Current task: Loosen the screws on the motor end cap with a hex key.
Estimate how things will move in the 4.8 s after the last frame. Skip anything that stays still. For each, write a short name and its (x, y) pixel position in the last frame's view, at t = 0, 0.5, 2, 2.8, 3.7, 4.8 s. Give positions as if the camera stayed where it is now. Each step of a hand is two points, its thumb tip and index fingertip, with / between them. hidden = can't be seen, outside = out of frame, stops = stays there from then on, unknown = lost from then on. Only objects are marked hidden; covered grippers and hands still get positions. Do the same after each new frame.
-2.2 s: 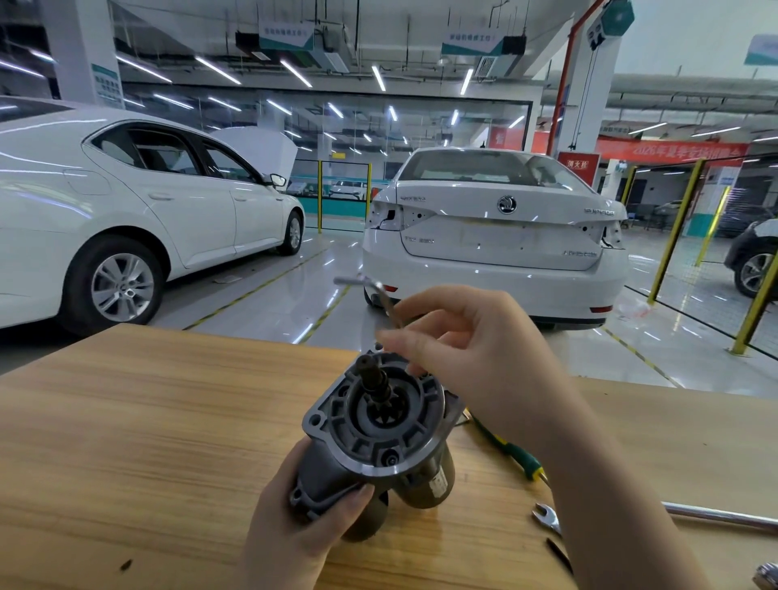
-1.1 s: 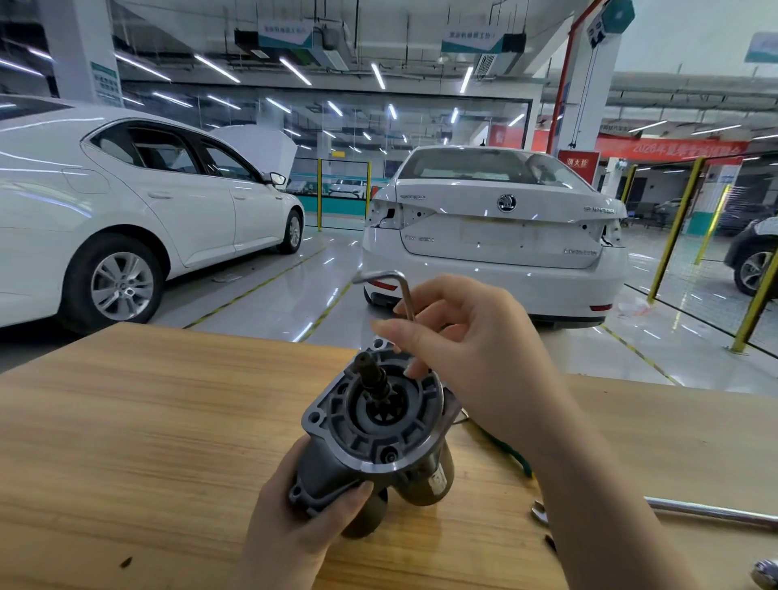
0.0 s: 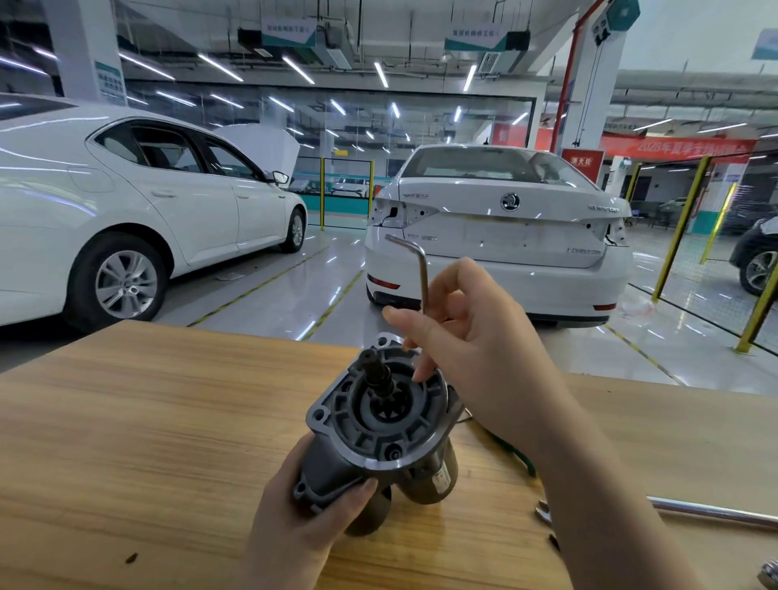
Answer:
L-shaped hex key: (424, 286) (425, 288) (420, 278) (426, 289) (405, 290) (422, 281)
left hand: (385, 557)/(373, 438) (386, 565)/(368, 434) (392, 546)/(371, 439) (381, 555)/(374, 438) (398, 525)/(360, 434) (399, 510)/(364, 435)
right hand: (379, 305)/(415, 310) (378, 307)/(413, 312) (391, 297)/(391, 298) (380, 313)/(422, 326) (373, 315)/(397, 316) (397, 306)/(387, 302)

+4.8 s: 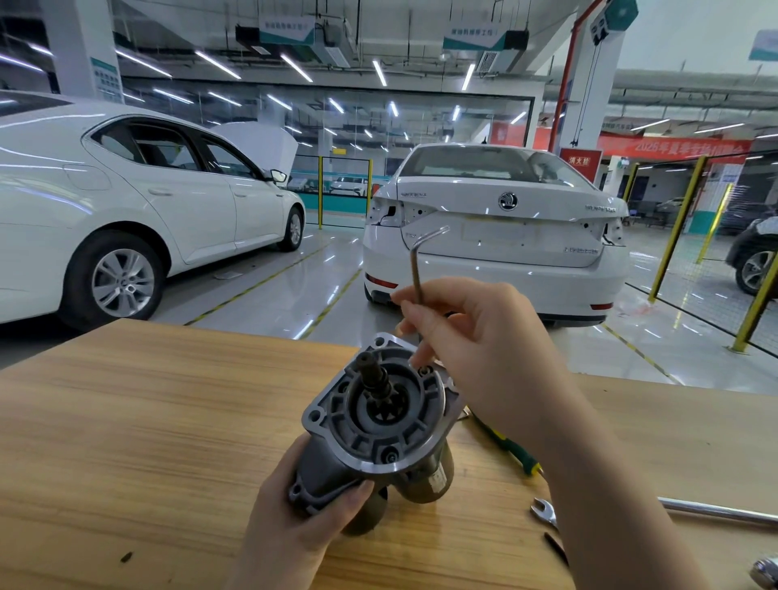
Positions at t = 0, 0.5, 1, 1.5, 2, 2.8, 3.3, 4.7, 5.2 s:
L-shaped hex key: (417, 280) (419, 280) (417, 285) (408, 287) (423, 281) (406, 295) (383, 307) (402, 286) (410, 291)
left hand: (394, 508)/(360, 433) (365, 506)/(359, 431) (382, 532)/(360, 429) (392, 509)/(362, 434) (378, 553)/(364, 439) (391, 564)/(370, 447) (384, 546)/(366, 443) (364, 514)/(365, 445) (382, 573)/(357, 436)
right hand: (392, 305)/(382, 301) (394, 301)/(387, 308) (389, 303)/(382, 313) (387, 312)/(393, 318) (392, 303)/(395, 318) (364, 316)/(405, 325) (354, 319)/(390, 331) (381, 312)/(366, 298) (372, 315)/(403, 329)

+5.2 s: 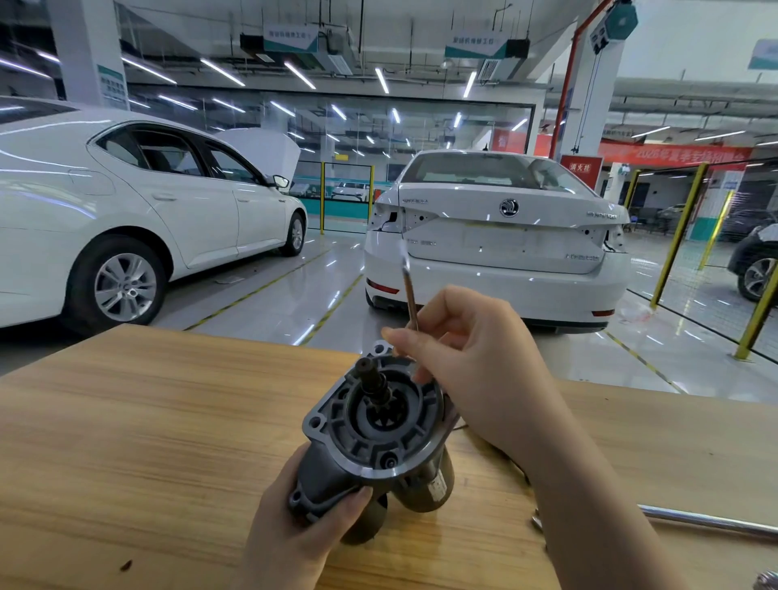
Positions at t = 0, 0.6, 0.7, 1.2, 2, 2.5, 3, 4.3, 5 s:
L-shaped hex key: (411, 302) (404, 303) (397, 306) (405, 300) (411, 295) (398, 293) (410, 288) (538, 258) (471, 424)
left hand: (382, 586)/(358, 445) (390, 556)/(367, 451) (394, 536)/(371, 459) (374, 511)/(356, 445) (392, 521)/(365, 453) (366, 506)/(356, 447) (371, 499)/(355, 446) (370, 499)/(350, 441) (364, 494)/(340, 448)
right hand: (374, 326)/(404, 340) (373, 326)/(402, 336) (378, 326)/(378, 329) (381, 318)/(396, 332) (376, 316)/(385, 321) (380, 321)/(380, 324) (396, 315)/(374, 299) (510, 264)/(493, 280) (460, 426)/(425, 396)

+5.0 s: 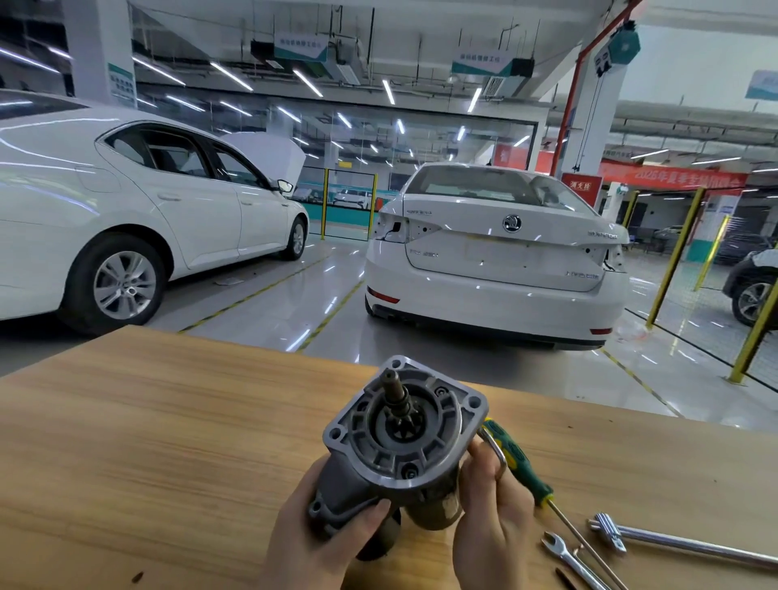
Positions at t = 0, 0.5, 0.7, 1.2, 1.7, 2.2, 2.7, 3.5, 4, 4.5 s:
L-shaped hex key: (495, 448) (490, 433) (506, 424) (511, 430) (514, 417) (531, 411) (530, 530) (532, 480) (536, 475) (618, 447)
starter motor: (399, 446) (400, 445) (403, 451) (398, 454) (404, 456) (408, 464) (406, 456) (407, 465) (416, 476) (411, 463)
left hand: (380, 511)/(359, 464) (394, 512)/(364, 453) (402, 516)/(369, 464) (401, 543)/(384, 457) (396, 553)/(377, 465) (397, 548)/(377, 472) (401, 550)/(370, 468) (394, 573)/(363, 472) (425, 558)/(378, 479) (403, 562)/(377, 469)
right hand: (483, 449)/(448, 417) (502, 419)/(455, 477) (518, 404)/(450, 463) (446, 387)/(441, 437) (425, 395)/(440, 415) (455, 377)/(457, 425) (496, 446)/(464, 409) (444, 434)/(437, 400) (449, 421)/(450, 428) (578, 399)/(595, 412)

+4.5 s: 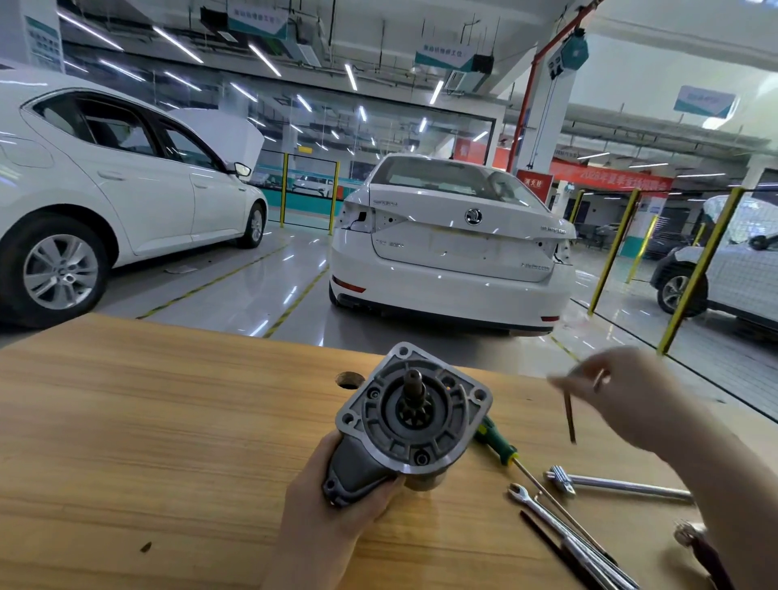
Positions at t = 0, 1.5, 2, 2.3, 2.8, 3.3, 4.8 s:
L-shaped hex key: (571, 404) hidden hidden hidden hidden hidden (517, 353)
starter motor: (405, 426) (402, 414) (401, 415) (398, 415) (394, 411) (388, 405) (402, 411)
left hand: (403, 505)/(373, 434) (426, 475)/(384, 433) (423, 476)/(385, 434) (415, 476)/(384, 431) (411, 469)/(381, 424) (409, 467)/(380, 418) (418, 475)/(384, 429)
right hand: (541, 367)/(554, 377) (430, 428)/(457, 454) (436, 431)/(459, 458) (431, 439)/(455, 457) (432, 416)/(432, 412) (430, 413)/(418, 399) (582, 249)/(566, 299)

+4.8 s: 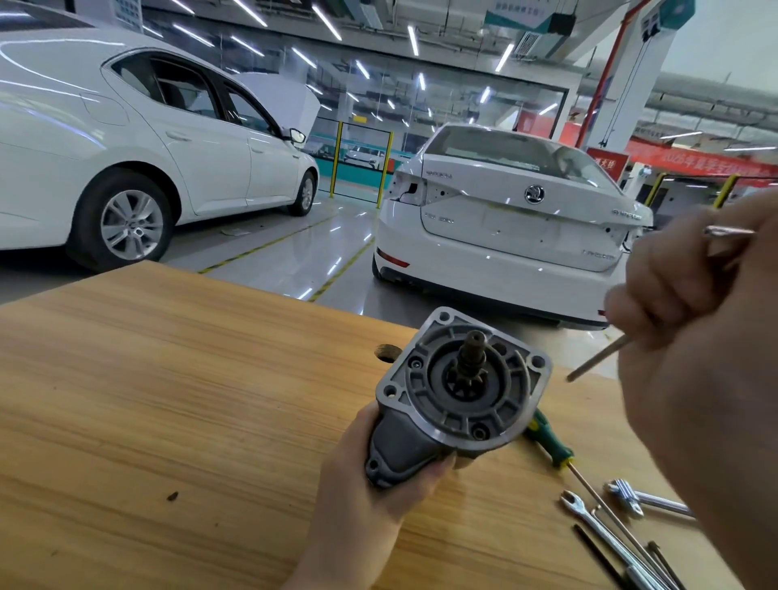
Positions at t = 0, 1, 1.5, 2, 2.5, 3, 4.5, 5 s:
L-shaped hex key: (620, 343) (488, 293) (501, 367) (501, 350) (546, 348) (506, 344) (500, 304) (505, 332)
starter motor: (452, 395) (433, 396) (441, 394) (436, 391) (440, 391) (433, 391) (430, 399) (431, 400)
left hand: (467, 473)/(428, 413) (452, 467)/(420, 411) (457, 471)/(422, 411) (452, 467)/(420, 406) (451, 463)/(421, 405) (448, 459)/(418, 405) (448, 453)/(413, 398) (452, 458)/(419, 397)
right hand: (745, 206)/(716, 273) (509, 261)/(505, 310) (467, 345)/(488, 336) (467, 357)/(471, 353) (515, 339)/(520, 354) (475, 339)/(470, 340) (456, 317)/(436, 320) (461, 346)/(506, 351)

